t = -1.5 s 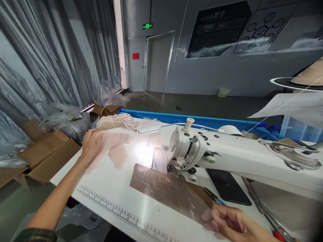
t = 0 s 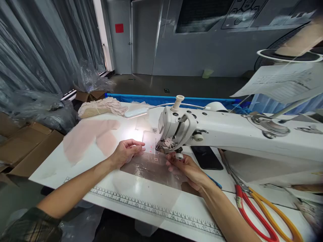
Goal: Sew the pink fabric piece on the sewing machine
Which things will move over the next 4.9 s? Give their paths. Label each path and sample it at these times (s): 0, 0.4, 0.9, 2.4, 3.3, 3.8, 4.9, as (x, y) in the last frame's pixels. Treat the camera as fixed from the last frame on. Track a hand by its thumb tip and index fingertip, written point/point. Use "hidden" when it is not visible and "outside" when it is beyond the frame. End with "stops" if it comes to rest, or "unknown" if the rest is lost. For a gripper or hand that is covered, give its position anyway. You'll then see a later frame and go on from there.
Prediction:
sheer pink fabric piece: (150, 177) (148, 177) (163, 225) (144, 170) (142, 169) (142, 170) (143, 163)
left hand: (144, 147)/(142, 146) (141, 143)/(137, 146) (147, 192)/(140, 185) (139, 160)/(136, 145) (136, 160)/(133, 144) (137, 154)/(131, 138) (151, 140)/(152, 141)
right hand: (166, 155)/(166, 159) (168, 153)/(167, 158) (197, 235)/(187, 222) (157, 165)/(150, 158) (159, 169)/(151, 159) stops

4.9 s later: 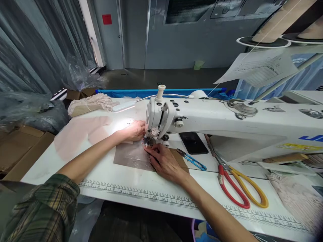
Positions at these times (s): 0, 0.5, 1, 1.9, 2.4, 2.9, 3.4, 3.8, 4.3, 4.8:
sheer pink fabric piece: (136, 155) (136, 161) (135, 164) (138, 163) (137, 163) (138, 163) (138, 162) (138, 161) (140, 161) (141, 157)
left hand: (143, 132)/(144, 133) (125, 177)/(126, 179) (131, 184)/(132, 183) (130, 181)/(133, 182) (130, 182)/(133, 182) (132, 183)/(139, 181) (131, 183)/(138, 181) (132, 184)/(139, 181) (144, 152)/(143, 147) (145, 148)/(146, 140)
right hand: (151, 156)/(144, 148) (151, 156)/(143, 148) (150, 157)/(143, 150) (154, 157)/(146, 149) (153, 158)/(144, 151) (155, 157)/(145, 151) (156, 158)/(146, 151) (156, 162)/(145, 159) (156, 161)/(145, 159) (154, 158)/(146, 152)

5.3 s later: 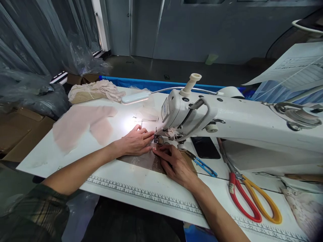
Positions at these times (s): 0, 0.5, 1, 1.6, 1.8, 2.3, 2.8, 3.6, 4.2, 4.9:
sheer pink fabric piece: (145, 155) (147, 156) (147, 154) (148, 147) (149, 149) (149, 153) (149, 154) (152, 155) (150, 150) (149, 155)
left hand: (153, 147)/(153, 137) (152, 152)/(150, 150) (154, 149)/(152, 142) (152, 144)/(152, 136) (148, 153)/(146, 151) (146, 160)/(145, 161) (148, 160)/(148, 159) (150, 166)/(151, 165) (148, 162)/(150, 163) (148, 165)/(147, 167)
right hand: (163, 158)/(152, 151) (163, 159)/(153, 151) (162, 159)/(153, 149) (170, 151)/(161, 147) (170, 152)/(161, 148) (154, 172)/(152, 166) (151, 169)/(151, 163) (163, 154)/(155, 147) (167, 150)/(159, 144) (163, 155)/(154, 148)

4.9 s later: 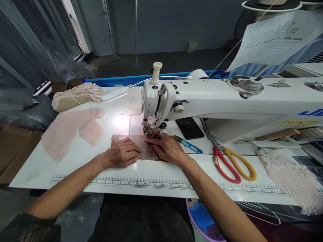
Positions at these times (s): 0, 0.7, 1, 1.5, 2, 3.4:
sheer pink fabric piece: (140, 147) (140, 143) (139, 143) (141, 142) (139, 138) (136, 126)
left hand: (139, 156)/(139, 158) (138, 162)/(138, 159) (137, 161)/(138, 156) (138, 157)/(140, 150) (140, 154)/(142, 142) (142, 149)/(142, 132)
right hand: (153, 144)/(144, 140) (152, 148)/(144, 143) (151, 146)/(144, 140) (150, 144)/(145, 138) (150, 141)/(145, 136) (156, 134)/(154, 138)

